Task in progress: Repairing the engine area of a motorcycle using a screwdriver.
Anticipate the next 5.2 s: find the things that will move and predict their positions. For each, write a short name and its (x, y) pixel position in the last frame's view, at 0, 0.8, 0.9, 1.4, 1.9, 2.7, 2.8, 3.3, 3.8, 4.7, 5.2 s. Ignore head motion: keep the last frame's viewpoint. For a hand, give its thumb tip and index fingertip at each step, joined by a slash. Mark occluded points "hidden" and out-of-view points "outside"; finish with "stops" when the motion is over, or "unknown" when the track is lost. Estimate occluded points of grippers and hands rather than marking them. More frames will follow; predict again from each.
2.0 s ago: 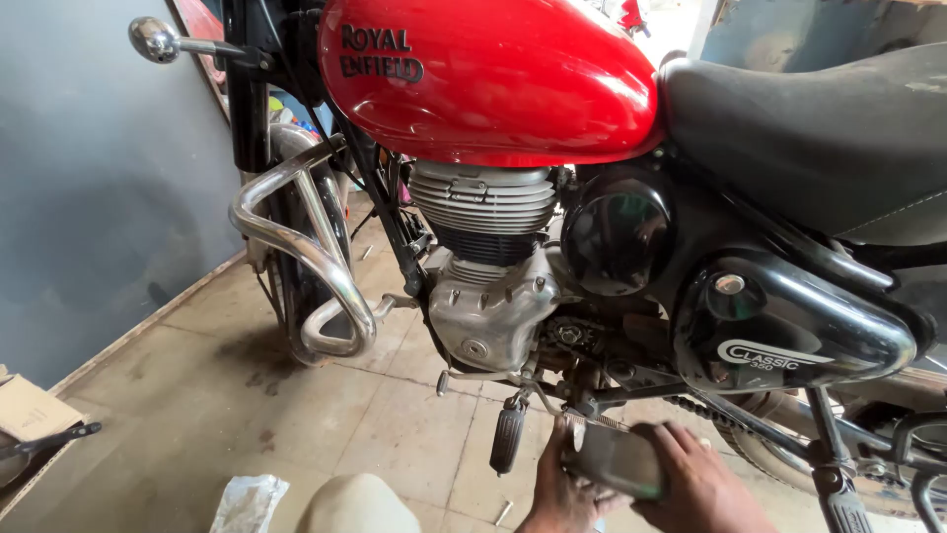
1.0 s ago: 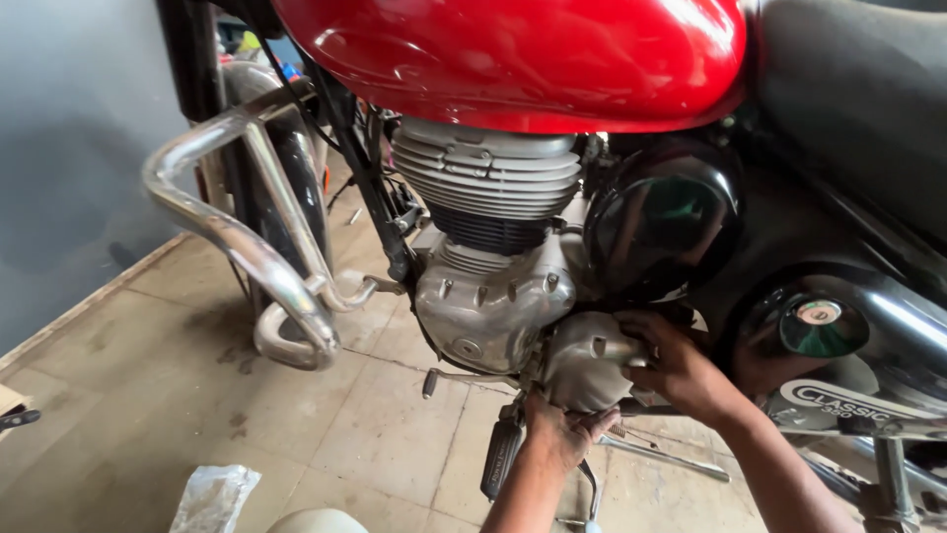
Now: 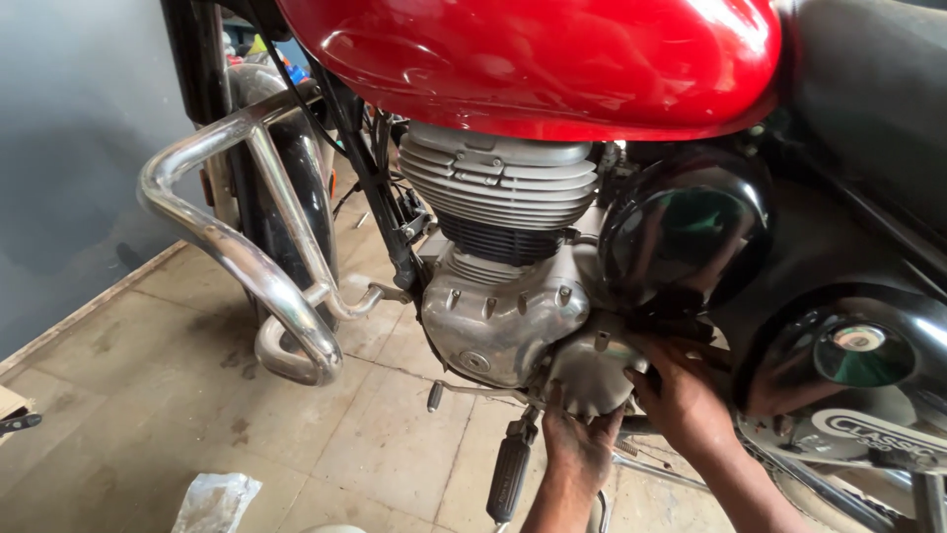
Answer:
left hand: (552, 385)/(574, 383) (562, 377)/(581, 371) (557, 376)/(580, 368) (561, 373)/(575, 367) (567, 369)/(575, 362) (564, 375)/(560, 370) (565, 378)/(561, 375) (567, 376)/(567, 368) (565, 384)/(566, 372) (559, 377)/(572, 369) (557, 376)/(572, 367)
right hand: (627, 378)/(633, 333) (627, 385)/(633, 338) (625, 385)/(635, 338) (626, 388)/(630, 339) outside (602, 392)/(590, 383) (605, 394)/(587, 382) (659, 492)/(664, 486) (603, 382)/(609, 368) (581, 350)/(623, 327) (588, 346)/(626, 333)

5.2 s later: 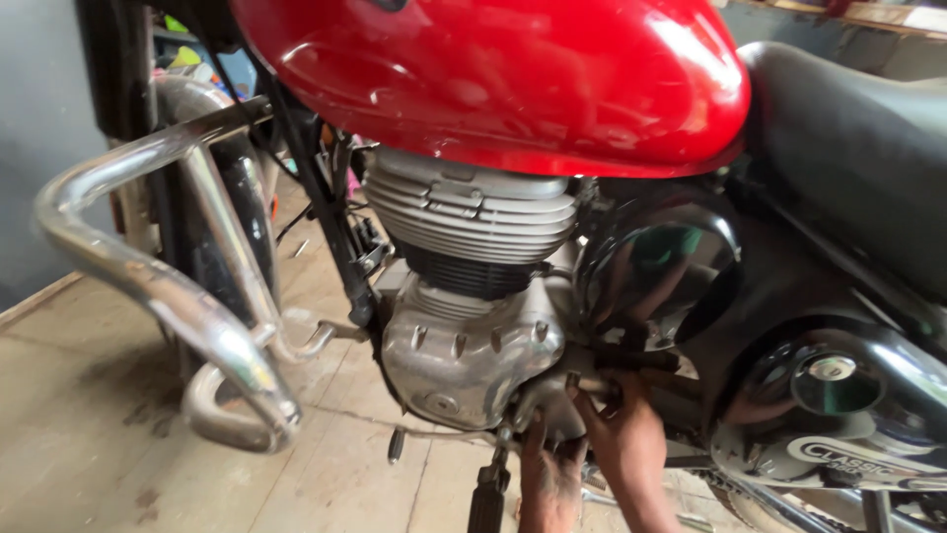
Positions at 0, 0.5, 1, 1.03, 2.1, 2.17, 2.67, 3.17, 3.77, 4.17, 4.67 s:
silver metal sprocket cover: (555, 403) (557, 401) (556, 398) (556, 398) (551, 405) (555, 396) (574, 397) (565, 410) (572, 403) stops
orange T-handle screwdriver: outside outside outside outside outside outside outside outside outside (642, 489) (604, 473)
left hand: (536, 419)/(546, 405) (538, 417)/(548, 403) (539, 417)/(542, 406) (538, 418)/(542, 406) (554, 418)/(546, 404) (557, 416)/(549, 401) (557, 413)/(548, 396) (555, 427)/(542, 408) (559, 419)/(543, 405) stops
right hand: (573, 389)/(608, 373) (577, 385)/(612, 378) (576, 377)/(608, 373) (575, 377)/(607, 373) (580, 390)/(594, 383) (581, 390)/(591, 374) outside unknown

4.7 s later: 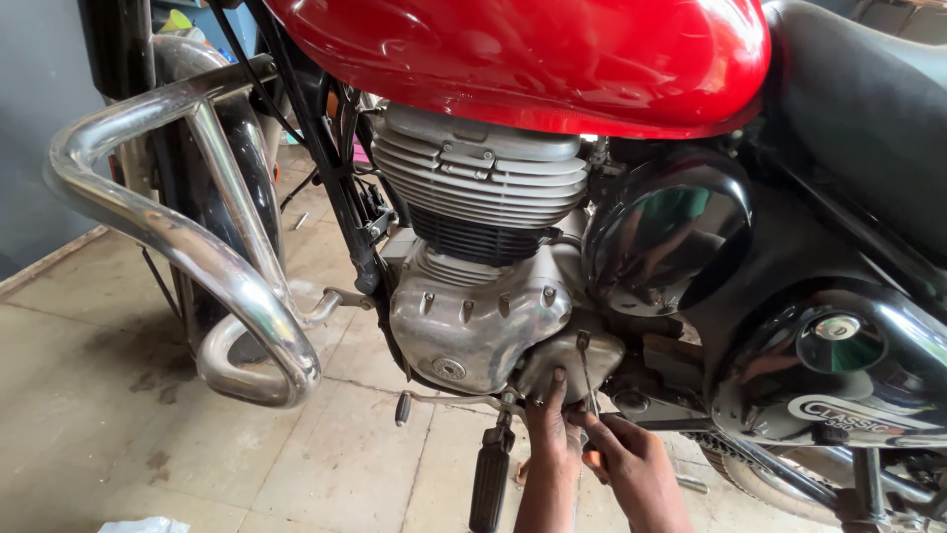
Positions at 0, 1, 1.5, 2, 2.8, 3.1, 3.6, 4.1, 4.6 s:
orange T-handle screwdriver: (599, 425) (570, 452) (588, 450) (586, 441) (586, 455) (580, 450) (582, 456) stops
left hand: (558, 375)/(550, 366) (558, 373)/(564, 385) (562, 364)/(576, 376) (560, 367)/(573, 369) (563, 366)/(581, 368) (563, 370)/(577, 370) stops
right hand: (591, 421)/(581, 433) (587, 397)/(564, 404) (594, 377)/(575, 386) (593, 372)/(573, 378) (586, 371)/(575, 377) (593, 372)/(573, 378) (589, 371)/(569, 378) (584, 372)/(570, 385) (579, 378)/(577, 389)

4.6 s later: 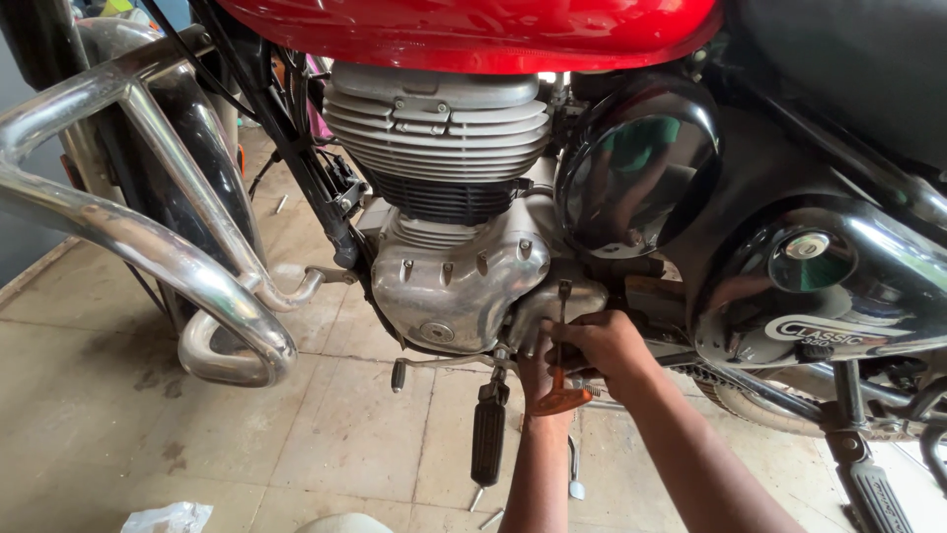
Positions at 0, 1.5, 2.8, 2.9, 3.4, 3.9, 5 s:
left hand: (544, 322)/(559, 323) (536, 330)/(548, 326) (539, 331)/(547, 322) (538, 330)/(548, 323) (536, 341)/(543, 328) (537, 323)/(548, 320) (534, 327)/(551, 321)

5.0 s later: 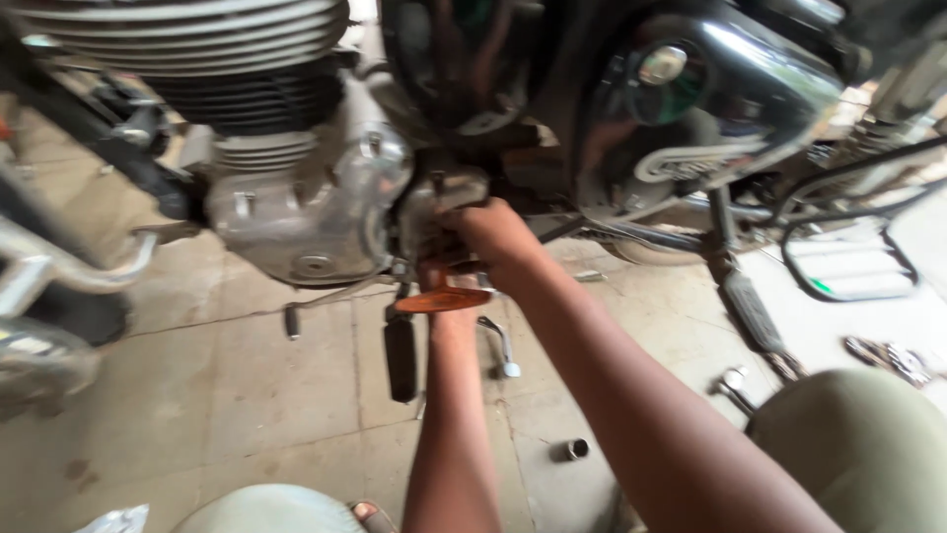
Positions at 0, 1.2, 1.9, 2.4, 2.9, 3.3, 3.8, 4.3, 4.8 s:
orange T-handle screwdriver: (442, 298) (451, 281) (475, 298) (495, 298) (505, 304) (508, 318) (500, 307) (489, 289) (472, 270)
left hand: (430, 234)/(446, 222) (443, 228)/(457, 215) (461, 232)/(466, 248) (455, 213)/(443, 225) unknown
right hand: (437, 215)/(429, 226) (451, 193)/(446, 229) (467, 276)/(452, 274) (496, 290)/(470, 302) (505, 302)/(475, 298) (509, 301)/(478, 298) (499, 286)/(480, 292) (479, 281)/(468, 304) (461, 286)/(462, 279)

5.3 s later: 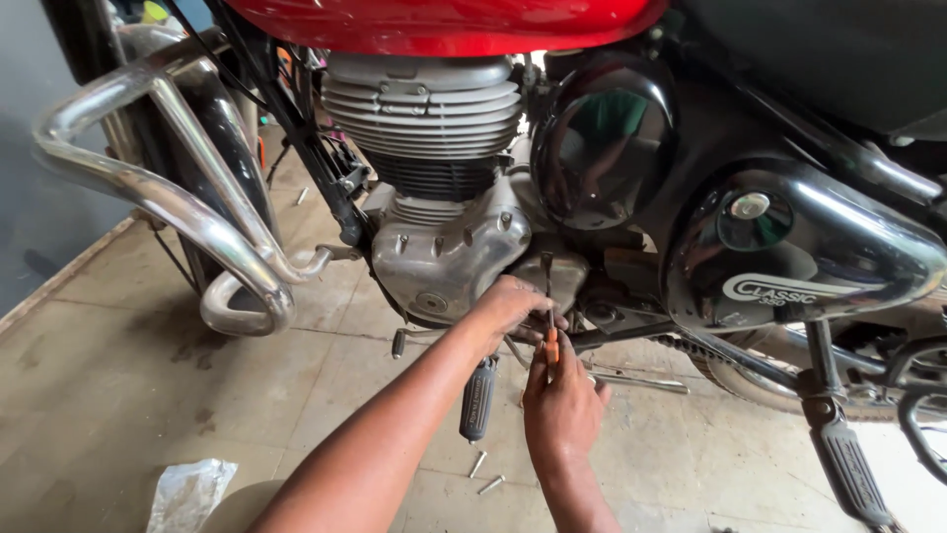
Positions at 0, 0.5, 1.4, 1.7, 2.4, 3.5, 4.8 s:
orange T-handle screwdriver: (553, 352) (559, 343) (549, 350) (541, 351) (539, 350) (533, 347) hidden
left hand: (549, 301)/(555, 310) (550, 298)/(556, 303) (554, 291)/(557, 300) (550, 288)/(549, 297) (557, 288)/(556, 297) (550, 285)/(549, 294) (539, 356)/(540, 336)
right hand: (542, 352)/(557, 335) (543, 352)/(559, 331) (537, 359)/(533, 365) (535, 372)/(582, 355) (561, 353)/(530, 350) (546, 363)/(539, 366) (510, 392)/(512, 348)

